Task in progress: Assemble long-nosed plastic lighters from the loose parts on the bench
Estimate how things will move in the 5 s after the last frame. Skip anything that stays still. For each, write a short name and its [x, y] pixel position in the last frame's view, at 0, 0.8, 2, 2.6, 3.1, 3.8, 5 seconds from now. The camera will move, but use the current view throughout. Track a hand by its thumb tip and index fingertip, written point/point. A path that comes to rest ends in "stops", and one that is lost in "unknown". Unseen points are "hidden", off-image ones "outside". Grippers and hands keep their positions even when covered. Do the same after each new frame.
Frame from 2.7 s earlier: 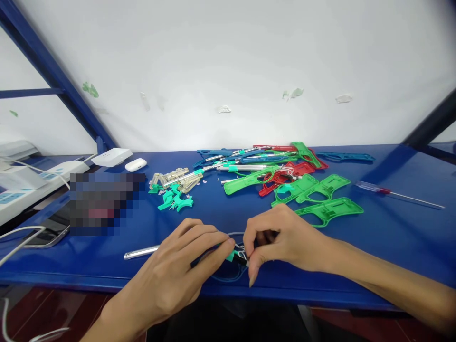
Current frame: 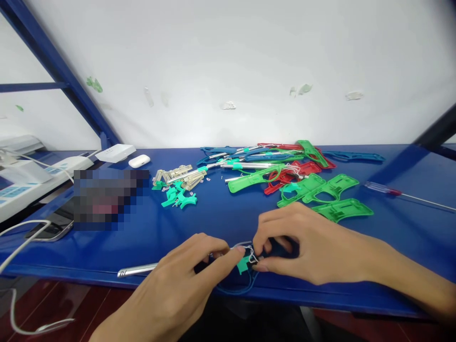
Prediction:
blue lighter shell with metal nozzle and teal trigger: [237, 260] [235, 258] [238, 262] [238, 262] [237, 263] [238, 265] [229, 249]
left hand: [199, 263]/[242, 254] [213, 253]/[236, 252] [229, 264]/[238, 263] [227, 266]/[236, 261] [237, 282]/[239, 261] [215, 265]/[242, 258] [209, 245]/[236, 248]
right hand: [256, 268]/[264, 262] [259, 262]/[265, 260] [263, 260]/[269, 259] [260, 264]/[265, 264] [258, 261]/[262, 264] [259, 264]/[262, 264] [251, 264]/[257, 260]

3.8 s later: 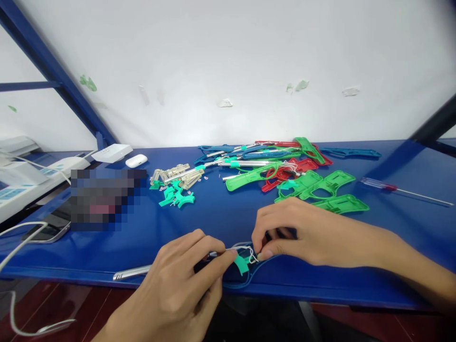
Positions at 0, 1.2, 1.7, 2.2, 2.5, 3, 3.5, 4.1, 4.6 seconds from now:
blue lighter shell with metal nozzle and teal trigger: [235, 262] [227, 246] [227, 249] [222, 247] [220, 245] [221, 245] [221, 241] [220, 238] [221, 236]
left hand: [213, 263]/[239, 255] [207, 243]/[233, 245] [229, 270]/[230, 252] [215, 259]/[219, 225] [193, 244]/[205, 226] [190, 237]/[206, 234] [189, 240]/[209, 236] [177, 240]/[206, 227] [178, 237]/[208, 222]
right hand: [256, 260]/[259, 260] [248, 261]/[255, 257] [249, 255]/[253, 256] [245, 286]/[230, 235] [241, 276]/[223, 231] [239, 260]/[228, 237] [240, 257]/[230, 236] [239, 253]/[229, 233] [241, 250]/[232, 233]

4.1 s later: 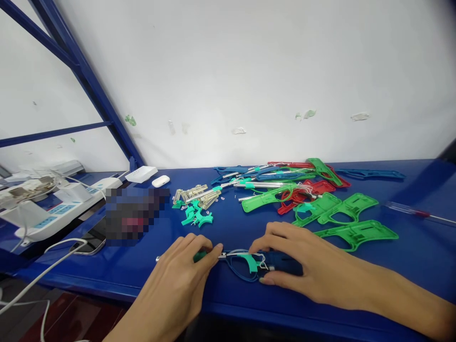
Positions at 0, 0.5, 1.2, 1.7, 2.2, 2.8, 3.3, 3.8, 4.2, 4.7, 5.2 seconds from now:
left hand: [200, 260]/[226, 249] [201, 257]/[229, 244] [197, 261]/[226, 244] [222, 257]/[237, 250] [223, 257]/[238, 255] [227, 257]/[244, 252] [227, 260]/[247, 255] [226, 261]/[247, 256] [225, 260]/[245, 260] [229, 263]/[242, 251] [239, 272]/[243, 252]
right hand: [261, 279]/[249, 256] [262, 275]/[252, 256] [259, 276]/[245, 237] [259, 242]/[260, 249] [266, 240]/[267, 253] [269, 251]/[259, 258] [275, 251]/[260, 258] [275, 257]/[263, 264] [285, 260]/[263, 266] [295, 221]/[275, 226] [299, 174]/[287, 175]

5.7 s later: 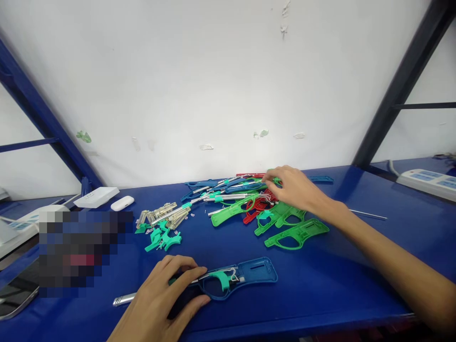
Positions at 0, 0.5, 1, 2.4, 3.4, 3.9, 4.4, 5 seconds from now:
loose teal trigger piece: [172, 240] [172, 240] [172, 240] [172, 238] [191, 234] stops
left hand: [208, 291]/[209, 269] [209, 293]/[209, 269] [208, 292]/[208, 266] [162, 237]/[166, 229] [184, 217]/[183, 218] [166, 217]/[162, 224] unknown
right hand: [260, 184]/[264, 183] [263, 190]/[267, 188] [284, 165]/[289, 166] [269, 177]/[265, 173] [264, 183]/[257, 184] [263, 181]/[263, 189] [254, 193]/[269, 207] [254, 194]/[254, 202]

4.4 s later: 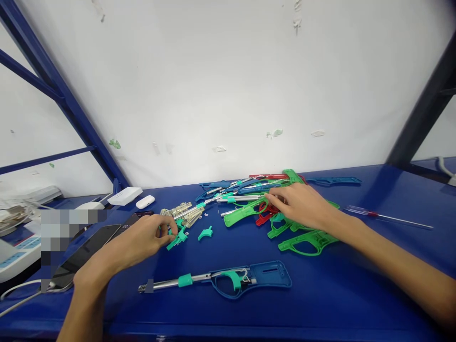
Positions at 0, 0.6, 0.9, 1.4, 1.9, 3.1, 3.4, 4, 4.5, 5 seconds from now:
clear gas cartridge: hidden hidden hidden hidden hidden [197, 216] [205, 216] [228, 218] [225, 226] [224, 225]
clear gas cartridge: hidden hidden hidden [193, 215] [194, 218] [196, 226] stops
right hand: [267, 194]/[283, 210] [267, 196]/[267, 204] [264, 198]/[265, 205] [264, 200]/[266, 209] [264, 201]/[266, 210] [263, 202]/[265, 211] [245, 207]/[240, 202] [230, 221]/[229, 220] [227, 228]/[226, 227] [226, 229]/[225, 227]

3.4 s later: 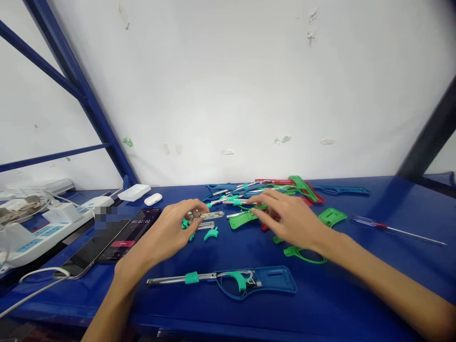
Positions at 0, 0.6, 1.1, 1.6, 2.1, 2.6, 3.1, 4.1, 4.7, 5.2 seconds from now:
clear gas cartridge: [212, 216] [234, 219] [231, 227] [230, 226] [229, 229] [230, 225] [234, 217] [242, 217] [242, 221] [244, 215]
left hand: [203, 215]/[207, 215] [193, 226]/[192, 231] [198, 231]/[193, 230] [198, 224]/[197, 233] [207, 220]/[211, 225] [212, 214]/[215, 221] [217, 210]/[219, 218] [229, 214]/[223, 229] [244, 223]/[235, 242] [235, 214]/[226, 232]
right hand: [253, 210]/[247, 204] [236, 222]/[235, 221] [234, 229]/[232, 228] [233, 230]/[231, 228] [232, 233]/[230, 229] [233, 229]/[232, 224] [237, 223]/[238, 217] [241, 214]/[244, 213] [244, 216]/[248, 222] [243, 214]/[250, 221]

